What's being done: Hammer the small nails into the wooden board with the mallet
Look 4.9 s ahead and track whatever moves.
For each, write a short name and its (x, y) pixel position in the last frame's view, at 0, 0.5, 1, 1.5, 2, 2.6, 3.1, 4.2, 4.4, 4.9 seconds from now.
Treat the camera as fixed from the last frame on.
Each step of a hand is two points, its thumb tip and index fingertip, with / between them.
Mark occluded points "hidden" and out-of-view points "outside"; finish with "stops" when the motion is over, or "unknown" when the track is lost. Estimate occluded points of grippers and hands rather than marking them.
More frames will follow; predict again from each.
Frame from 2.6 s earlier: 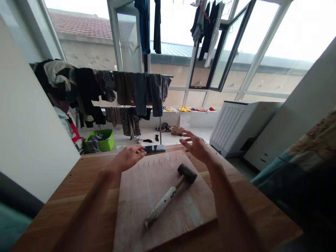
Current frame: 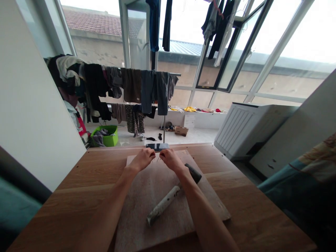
square wooden board: (165, 193) (165, 193) (165, 193) (165, 193) (165, 193) (165, 193) (166, 191) (99, 203) (98, 204) (146, 197)
left hand: (155, 156)/(155, 158) (152, 156)/(154, 159) (154, 160)/(154, 161) (155, 162)/(155, 164) (161, 161)/(158, 160) (169, 161)/(171, 153) (139, 250)/(148, 221) unknown
right hand: (160, 156)/(158, 158) (157, 158)/(156, 160) (162, 161)/(158, 162) (161, 164)/(159, 165) (158, 160)/(157, 159) (165, 148)/(163, 146) (195, 150)/(191, 146) (146, 225)/(138, 207) (142, 223)/(134, 210) (192, 203)/(186, 198)

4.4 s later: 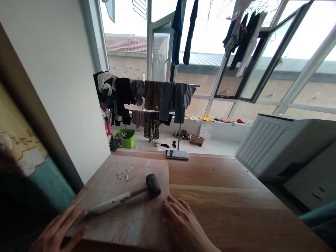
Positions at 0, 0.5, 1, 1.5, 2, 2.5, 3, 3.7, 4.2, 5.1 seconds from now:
rubber mallet with white handle: (128, 196) (128, 196) (189, 198) (152, 179) (140, 174) (138, 176) (138, 176) (138, 176) (144, 174) hidden
square wooden board: (130, 195) (168, 198) (178, 198) stops
right hand: (167, 220)/(160, 206) (214, 213)/(208, 208) (224, 215)/(219, 206) (219, 209)/(216, 203) (173, 181)/(171, 181) (164, 163)/(162, 160) (163, 161)/(160, 160) (161, 165)/(156, 163) (161, 167)/(159, 156) (172, 174)/(170, 171)

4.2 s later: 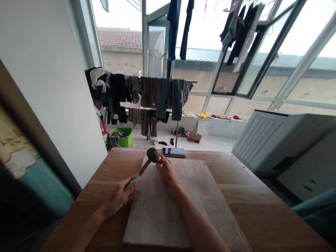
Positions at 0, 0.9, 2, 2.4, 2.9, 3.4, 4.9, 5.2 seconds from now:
rubber mallet with white handle: (140, 174) hidden (141, 173) (150, 174) (147, 173) (148, 174) (151, 173) (152, 173)
small metal nail: hidden (167, 171) (161, 161) (168, 159) (162, 164) stops
small metal nail: hidden hidden hidden hidden (168, 171) (166, 163) stops
right hand: (158, 165)/(155, 155) (169, 173)/(167, 169) (163, 165)/(160, 162) (170, 162)/(167, 158) (169, 172)/(167, 168) (168, 165)/(165, 164) (171, 162)/(168, 160) (171, 161)/(169, 160)

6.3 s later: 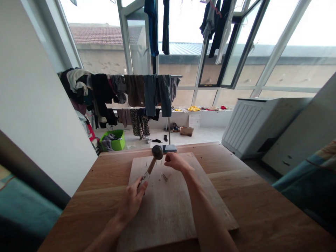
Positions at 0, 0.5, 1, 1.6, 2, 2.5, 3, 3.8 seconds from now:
rubber mallet with white handle: (149, 172) (144, 172) (145, 171) (155, 169) (156, 169) (155, 169) (156, 170) (164, 170)
small metal nail: hidden (152, 177) (168, 159) (167, 162) (167, 162) (167, 162) (167, 162) hidden
small metal nail: hidden hidden (170, 176) (170, 176) (170, 176) (165, 174) (174, 161) (174, 162)
left hand: (147, 181)/(147, 181) (143, 180)/(145, 181) (145, 181)/(145, 186) (154, 178)/(154, 182) (157, 178)/(156, 182) (155, 178)/(154, 181) (156, 179)/(155, 185) (163, 177)/(162, 181)
right hand: (165, 165)/(165, 163) (155, 179)/(154, 180) (169, 159)/(166, 159) (169, 162)/(166, 160) (168, 163)/(166, 156) (171, 176)/(167, 176) (176, 161)/(173, 160) (175, 163)/(173, 155)

